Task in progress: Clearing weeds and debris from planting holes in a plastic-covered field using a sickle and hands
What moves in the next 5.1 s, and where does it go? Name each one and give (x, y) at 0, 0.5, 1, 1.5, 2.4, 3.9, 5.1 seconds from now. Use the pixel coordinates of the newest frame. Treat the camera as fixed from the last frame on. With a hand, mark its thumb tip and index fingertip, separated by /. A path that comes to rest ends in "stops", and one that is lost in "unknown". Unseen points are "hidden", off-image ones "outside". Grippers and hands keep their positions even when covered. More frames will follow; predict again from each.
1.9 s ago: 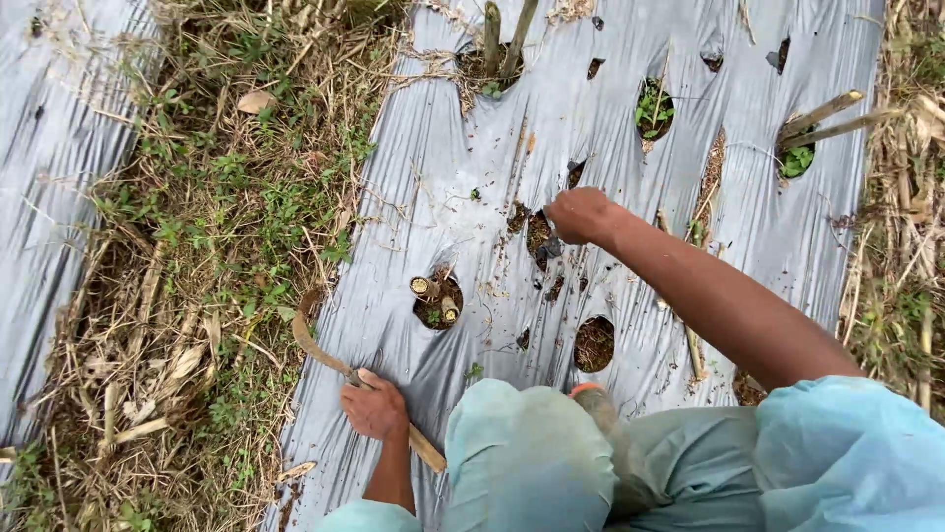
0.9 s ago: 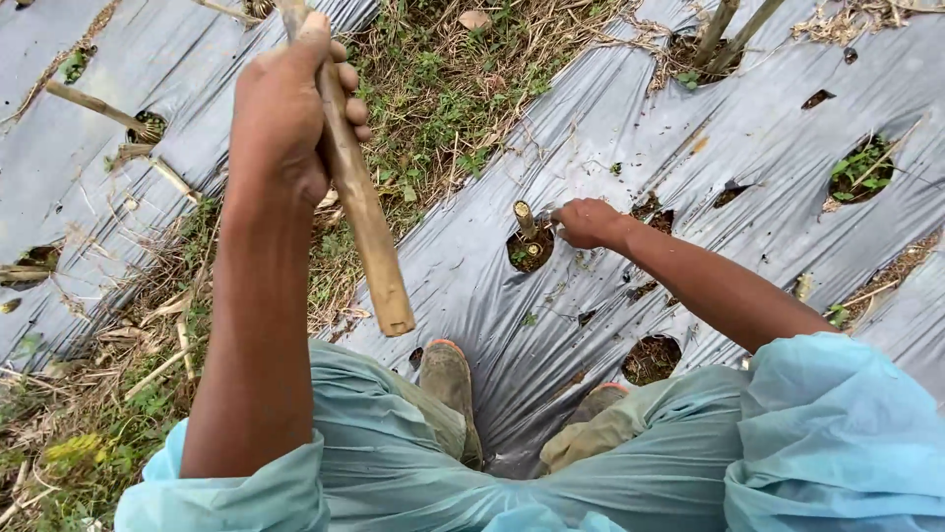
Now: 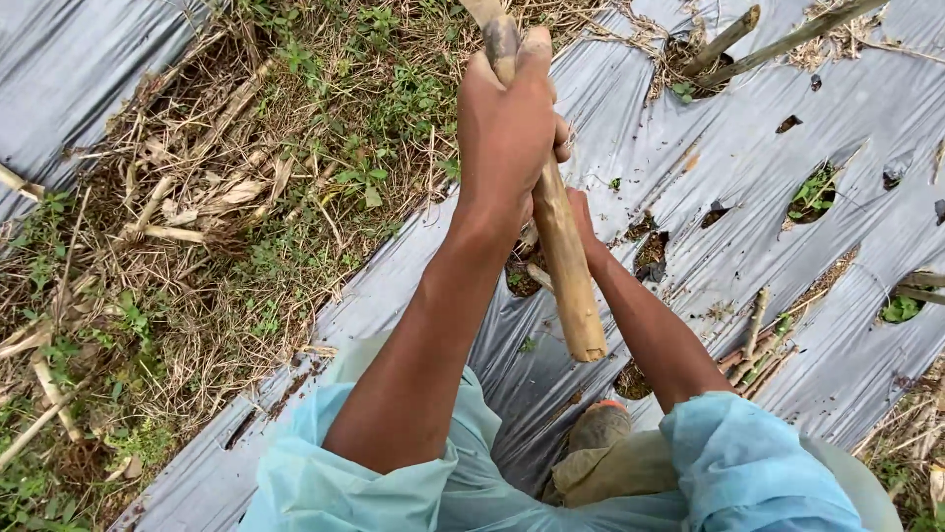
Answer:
curved sickle with wooden handle: (524, 126) (535, 108) (567, 120) (593, 105) (648, 119) (432, 308) (427, 308)
thick cut stalk stump with roots: (562, 255) (575, 259) (590, 266) (554, 258) (559, 288) (558, 275) (558, 271)
left hand: (538, 33)/(534, 69) (539, 19)/(538, 53) (600, 45)/(588, 71) (632, 47)/(620, 64) (688, 31)/(676, 83) (440, 320)/(423, 323) (432, 323)/(418, 324)
right hand: (546, 202)/(560, 210) (591, 255)/(592, 249) (532, 237)/(551, 188) (555, 250)/(555, 236) (563, 307)/(582, 306) (562, 292)/(565, 274) (564, 296)/(577, 276)

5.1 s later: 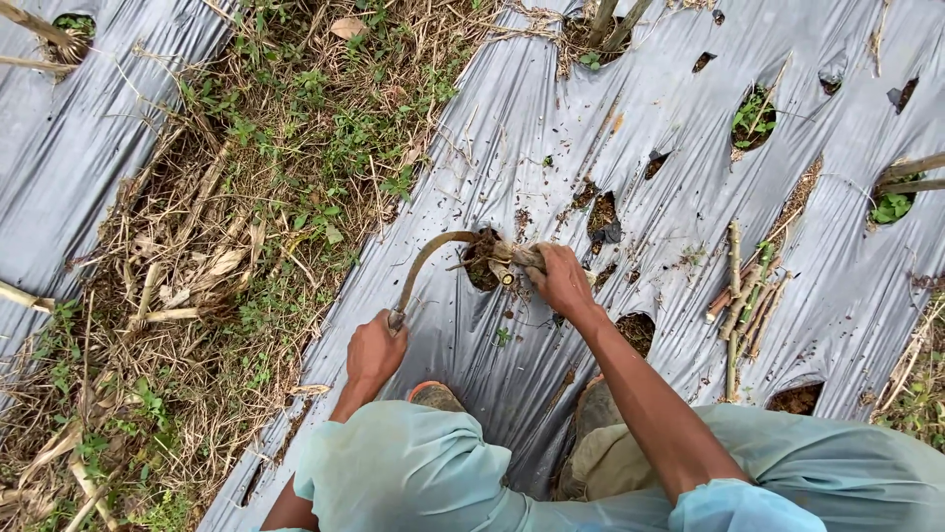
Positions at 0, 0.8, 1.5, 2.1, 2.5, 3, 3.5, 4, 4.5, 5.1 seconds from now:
curved sickle with wooden handle: (396, 318) (388, 323) (371, 314) (399, 332) (385, 350) (361, 343) (363, 345) (363, 343) (358, 338) (401, 319)
thick cut stalk stump with roots: (529, 259) (530, 264) (530, 253) (532, 206) (312, 79) (299, 123) stops
pale cut stalk stump with root ball: (501, 272) (501, 272) (501, 272) (501, 272) (501, 272) (501, 266) (503, 216) (531, 253) (513, 270) (505, 280)
left hand: (402, 330)/(392, 335) (396, 323)/(394, 331) (384, 308)/(381, 324) (405, 337)/(399, 341) (397, 345)/(392, 361) (368, 340)/(357, 351) (370, 341)/(357, 350) (375, 341)/(360, 347) (374, 341)/(360, 346) (415, 323)/(401, 322)
right hand: (530, 276)/(539, 255) (533, 280)/(537, 259) (541, 264)/(541, 257) (546, 220)/(543, 215) (421, 125)/(422, 98) (490, 271)/(498, 257) (487, 246)/(511, 262) (512, 263)/(520, 268) (515, 287)/(530, 292) (500, 295)/(515, 291)

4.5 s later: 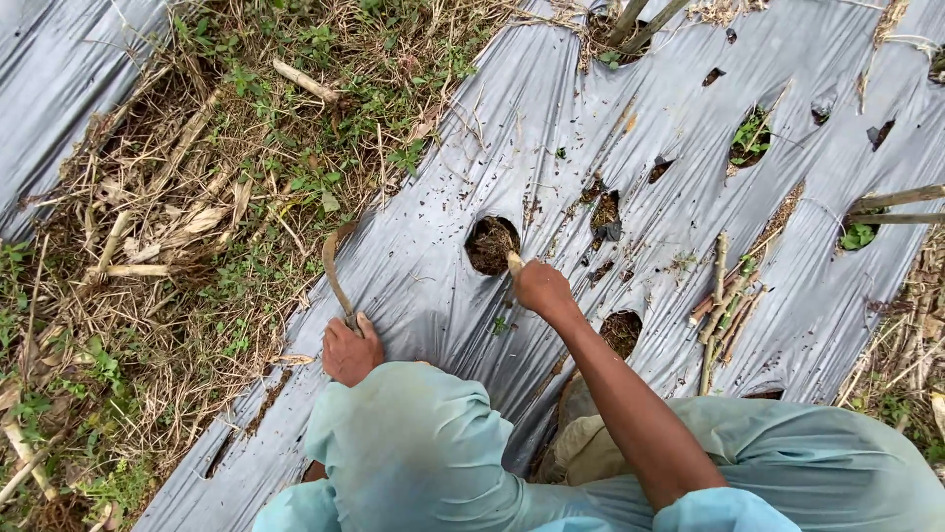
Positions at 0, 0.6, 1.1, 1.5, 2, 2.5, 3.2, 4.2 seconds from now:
curved sickle with wooden handle: (351, 318) (402, 302) (410, 303) (406, 296) (392, 299) (384, 303) (407, 303) (405, 311)
pale cut stalk stump with root ball: (515, 265) (509, 273) (511, 273) (512, 277) (509, 279) (512, 282) (511, 284) (505, 291)
left hand: (369, 323)/(352, 326) (417, 307)/(401, 306) (422, 312)/(400, 315) (417, 299)/(404, 307) (408, 299)/(398, 309) (398, 309)/(388, 317) (408, 319)/(396, 319) (403, 328)/(394, 325)
right hand: (516, 281)/(528, 288) (505, 288)/(518, 285) (513, 288)/(519, 288) (512, 288)/(519, 287) (508, 290)/(519, 289) (514, 291)/(526, 290) (514, 292)/(522, 313) (501, 299)/(515, 301)

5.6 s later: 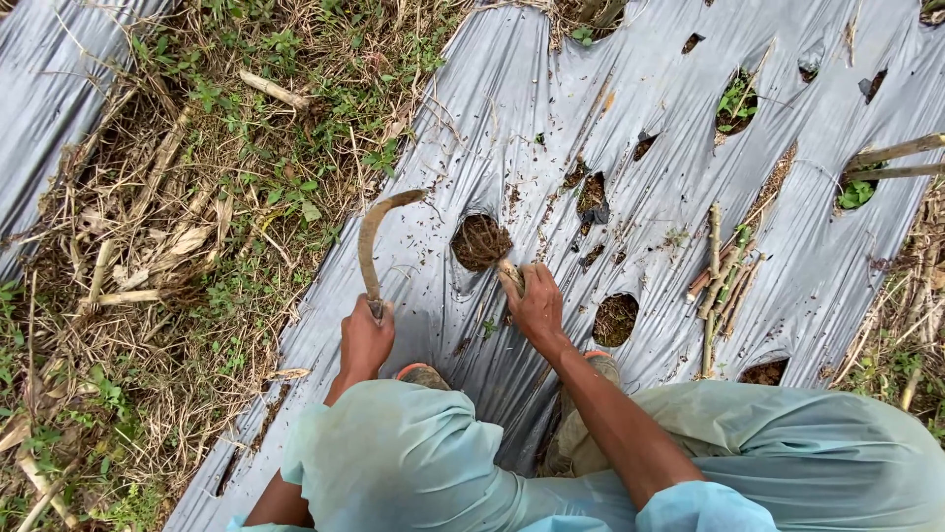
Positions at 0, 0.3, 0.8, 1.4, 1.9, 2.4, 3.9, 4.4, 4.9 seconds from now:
curved sickle with wooden handle: (375, 304) (404, 326) (419, 327) (411, 307) (416, 301) (412, 301) (418, 291) stops
pale cut stalk stump with root ball: (508, 273) (515, 212) (326, 136) stops
left hand: (388, 307)/(379, 315) (413, 335)/(399, 338) (428, 334)/(405, 335) (419, 313)/(399, 325) (426, 306)/(402, 314) (422, 303)/(401, 313) (423, 299)/(401, 309) (431, 302)/(414, 312) (427, 300)/(407, 307)
right hand: (501, 279)/(520, 277) (517, 199)/(522, 206) (505, 268)/(498, 259) (511, 275)/(500, 261) (509, 279)/(501, 266) (504, 281)/(501, 268) (601, 247)/(597, 239) (674, 285)/(677, 294) (677, 251)/(706, 260)

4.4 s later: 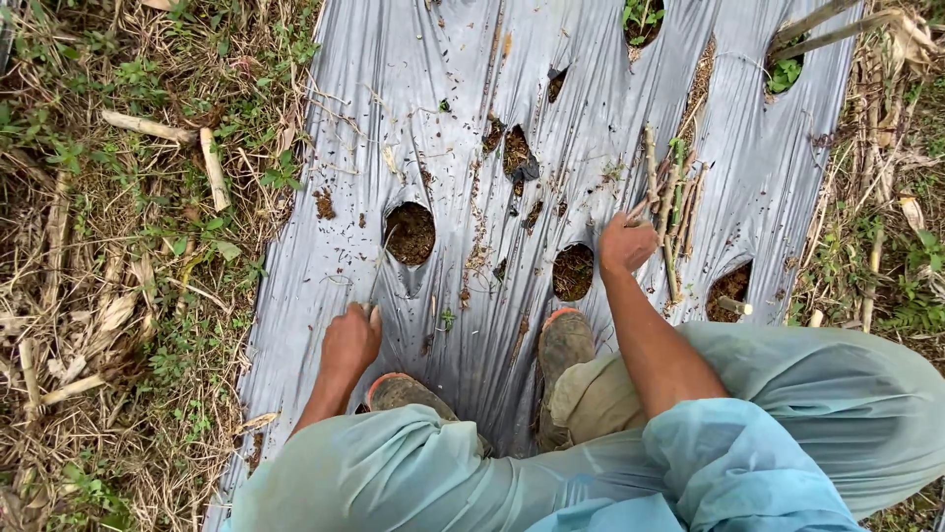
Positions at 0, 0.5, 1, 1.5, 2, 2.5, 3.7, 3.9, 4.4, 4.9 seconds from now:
curved sickle with wooden handle: (368, 306) (361, 305) (352, 313) (379, 315) (365, 318) (366, 354) (358, 343) (358, 338) (344, 334) (372, 344)
knobbly greenish stem cutting: (651, 166) (640, 168) (635, 155) (410, 215) (398, 216) (395, 208) stops
left hand: (375, 311)/(362, 325) (370, 310)/(353, 323) (360, 321)/(345, 330) (388, 325)/(370, 329) (375, 327)/(356, 331) (375, 354)/(366, 376) (370, 348)/(355, 370) (373, 339)/(348, 354) (360, 333)/(346, 353) (382, 338)/(375, 368)
right hand: (620, 221)/(626, 228) (617, 185)/(647, 186) (639, 167)/(659, 163) (415, 211)/(419, 208) (388, 230)/(401, 205) (448, 239)/(431, 230) (451, 238)/(444, 242) (452, 238)/(444, 241) (453, 236)/(445, 242) (448, 226)/(455, 225)

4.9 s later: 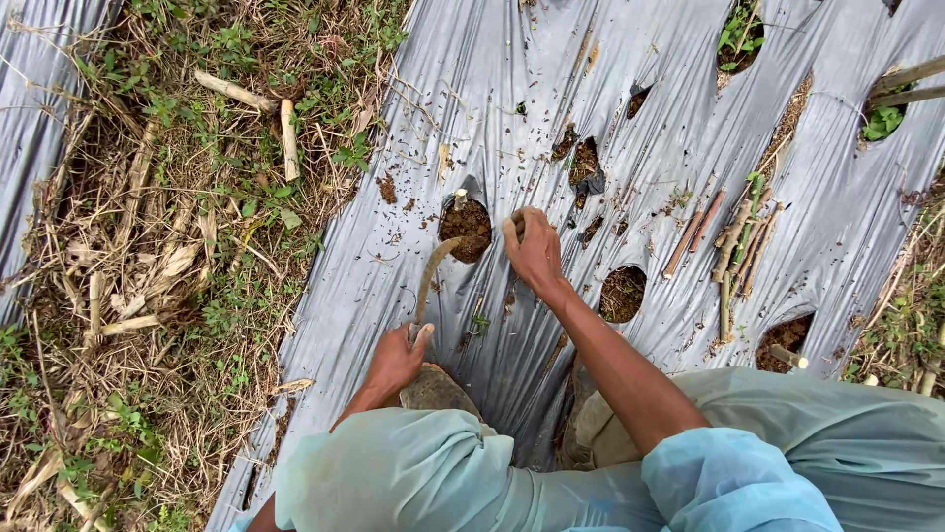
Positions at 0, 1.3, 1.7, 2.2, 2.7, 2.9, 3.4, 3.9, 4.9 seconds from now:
curved sickle with wooden handle: (415, 328) (421, 321) (405, 325) (411, 278) (415, 277) (418, 287) (409, 285) (412, 280) (421, 277)
knobbly greenish stem cutting: (459, 199) (459, 199) (460, 194) (476, 227) stops
left hand: (426, 324)/(414, 352) (429, 327)/(408, 322) (413, 336)/(392, 327) (420, 282)/(403, 291) (427, 283)/(408, 284) (432, 284)/(425, 301) (415, 298)/(393, 289) (421, 291)/(398, 282) (434, 279)/(422, 288)
right hand: (507, 224)/(514, 225) (514, 214)/(516, 211) (462, 208)/(453, 184) (470, 231)/(473, 222) (475, 234)/(481, 226) (476, 232)/(481, 226) (475, 233)/(481, 227) (475, 232)/(481, 225) (470, 238)/(474, 213)

